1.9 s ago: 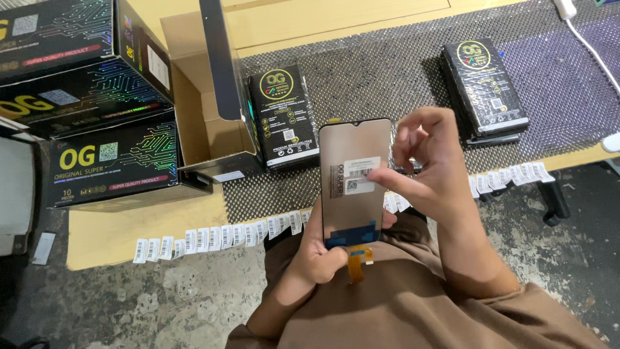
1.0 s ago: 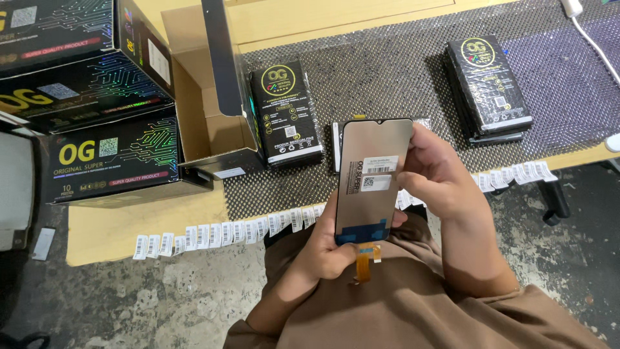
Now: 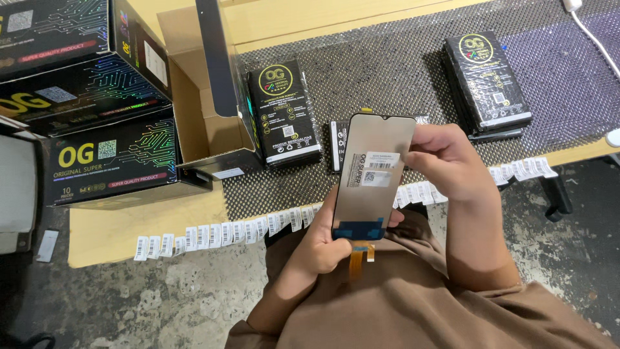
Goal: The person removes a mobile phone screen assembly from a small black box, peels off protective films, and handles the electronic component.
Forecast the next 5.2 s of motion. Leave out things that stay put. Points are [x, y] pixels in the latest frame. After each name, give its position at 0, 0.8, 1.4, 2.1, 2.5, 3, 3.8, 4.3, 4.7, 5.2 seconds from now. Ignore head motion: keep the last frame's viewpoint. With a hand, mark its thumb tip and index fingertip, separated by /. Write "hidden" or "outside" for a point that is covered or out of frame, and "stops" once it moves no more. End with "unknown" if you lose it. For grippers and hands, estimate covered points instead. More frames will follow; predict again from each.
phone screen assembly: [373, 176] [357, 168] [460, 148] [518, 146] [549, 147] [572, 138] [489, 143] hidden hidden hidden
small black OG sleeve box: [340, 145] [340, 145] [340, 145] [394, 143] [416, 147] [433, 186] [434, 179] [425, 170] [475, 98] [491, 79]
left hand: [357, 251]/[372, 189] [366, 250]/[359, 184] [411, 194]/[433, 152] [395, 175]/[383, 124] [415, 186]/[395, 112] [426, 212]/[425, 151] [435, 211]/[410, 139] [431, 212]/[393, 132] [374, 190]/[333, 127] [336, 186]/[303, 136]
right hand: [394, 158]/[381, 150] [444, 291]/[417, 257] [418, 200]/[420, 159] [503, 167]/[508, 148] [525, 166]/[535, 155] [540, 167]/[552, 147] [470, 175]/[454, 153] [452, 220]/[448, 148] [463, 149]/[464, 116] [498, 90]/[529, 67]

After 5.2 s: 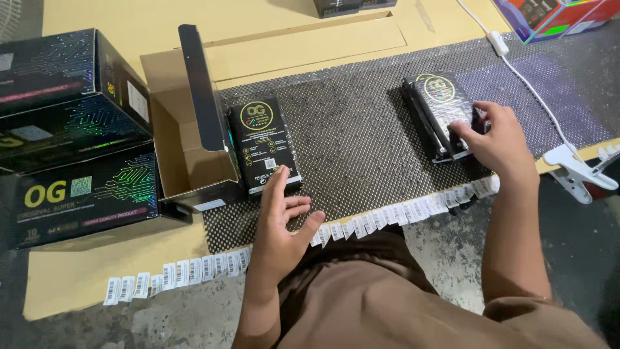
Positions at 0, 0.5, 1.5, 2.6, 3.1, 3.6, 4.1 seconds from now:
small black OG sleeve box: [264, 142] [275, 154] [311, 195] [346, 217] [357, 216] [363, 186] [357, 179]
phone screen assembly: hidden hidden hidden hidden [415, 198] [488, 174] [482, 189]
left hand: [319, 214]/[285, 168] [301, 222]/[280, 181] [273, 223]/[267, 211] [329, 247]/[299, 202] [333, 244]/[316, 200] [357, 221]/[330, 179] [361, 202]/[351, 191]
right hand: [453, 123]/[475, 103] [429, 133]/[465, 100] [371, 195]/[366, 165] [399, 210]/[386, 201] [411, 214]/[401, 219] [517, 189]/[510, 173] [523, 194]/[494, 187]

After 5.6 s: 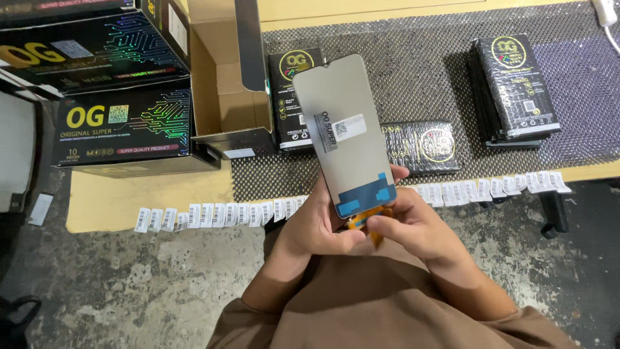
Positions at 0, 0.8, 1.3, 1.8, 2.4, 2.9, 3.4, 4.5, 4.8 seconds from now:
phone screen assembly: [344, 136] [349, 140] [348, 140] [347, 138] [345, 135] [338, 130] [328, 127] [378, 141] [385, 153]
left hand: [373, 239]/[368, 162] [362, 186]/[368, 156] [362, 189]/[365, 145] [365, 183]/[368, 142] [353, 174]/[366, 151] [338, 174]/[346, 142] [330, 170]/[337, 136] [369, 188]/[380, 156] [388, 227]/[397, 175]
right hand: [369, 223]/[360, 228] [368, 221]/[368, 233] [359, 221]/[354, 205] [357, 221]/[353, 202] [370, 204]/[352, 215] [361, 211]/[356, 232] [357, 224]/[355, 237] [430, 252]/[395, 194] [408, 216]/[388, 170]

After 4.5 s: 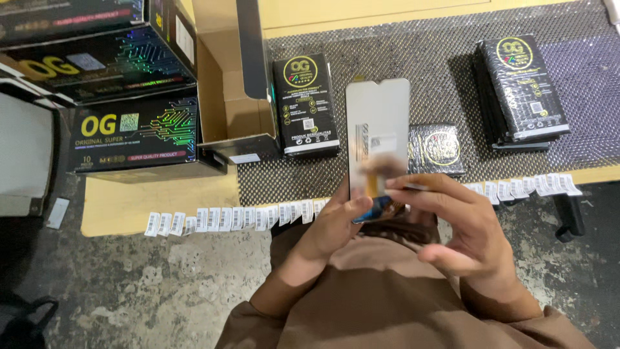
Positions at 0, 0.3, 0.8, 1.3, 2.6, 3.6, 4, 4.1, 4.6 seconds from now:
phone screen assembly: [378, 148] [384, 160] [367, 159] [353, 153] stops
left hand: [370, 195]/[382, 163] [388, 234]/[398, 182] [389, 234]/[388, 189] [380, 220]/[374, 176] [370, 215]/[371, 181] [366, 217]/[359, 165] [368, 218]/[363, 166] [369, 217]/[363, 166] [375, 221]/[367, 167]
right hand: [429, 260]/[395, 201] [407, 223]/[388, 177] [398, 205]/[396, 167] [382, 210]/[404, 144] [399, 206]/[396, 172] [368, 218]/[370, 204] stops

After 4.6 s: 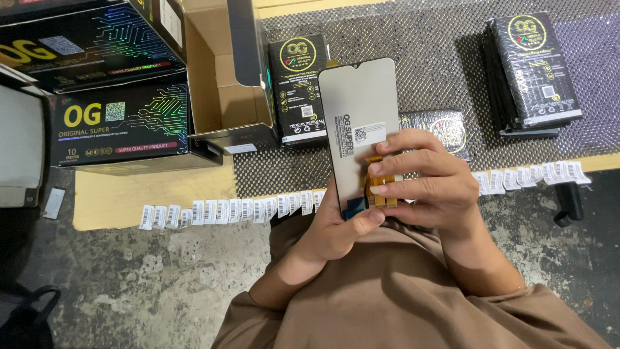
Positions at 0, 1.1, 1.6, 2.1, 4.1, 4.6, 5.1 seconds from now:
phone screen assembly: [360, 137] [391, 128] [402, 141] [406, 151] [332, 108] [380, 120] [395, 129]
clear printed protective film: hidden [391, 128] [402, 141] [406, 151] [328, 244] [404, 237] [428, 226]
left hand: [380, 212]/[371, 155] [382, 192]/[364, 139] [381, 206]/[381, 190] [383, 214]/[386, 193] [353, 183]/[360, 173] [355, 193]/[360, 171] [373, 204]/[367, 174]
right hand: [376, 211]/[379, 195] [384, 176]/[388, 132] [418, 157]/[405, 135] [462, 83]/[460, 83] [324, 323]/[321, 321] [473, 286]/[466, 272] [525, 248]/[518, 233]

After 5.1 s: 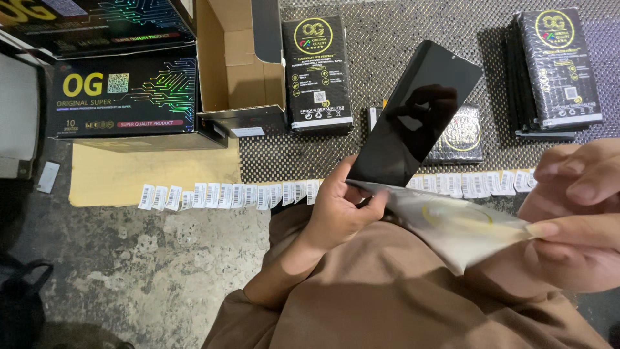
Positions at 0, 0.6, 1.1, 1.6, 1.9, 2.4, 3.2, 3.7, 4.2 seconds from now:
phone screen assembly: [415, 118] [412, 118] [403, 113] [418, 122] [424, 134] [427, 137] [430, 138] stops
clear printed protective film: [446, 221] [463, 218] [467, 213] [486, 199] [452, 146] [448, 140] [453, 147] stops
left hand: [385, 195]/[381, 163] [393, 200]/[374, 155] [392, 196]/[376, 149] [403, 198]/[386, 157] [403, 209]/[399, 168] stops
right hand: [551, 249]/[543, 233] [575, 230]/[578, 238] [561, 184]/[566, 193] [599, 174]/[587, 178] [566, 116]/[560, 121] [547, 100]/[545, 102] [564, 111]/[554, 109] stops

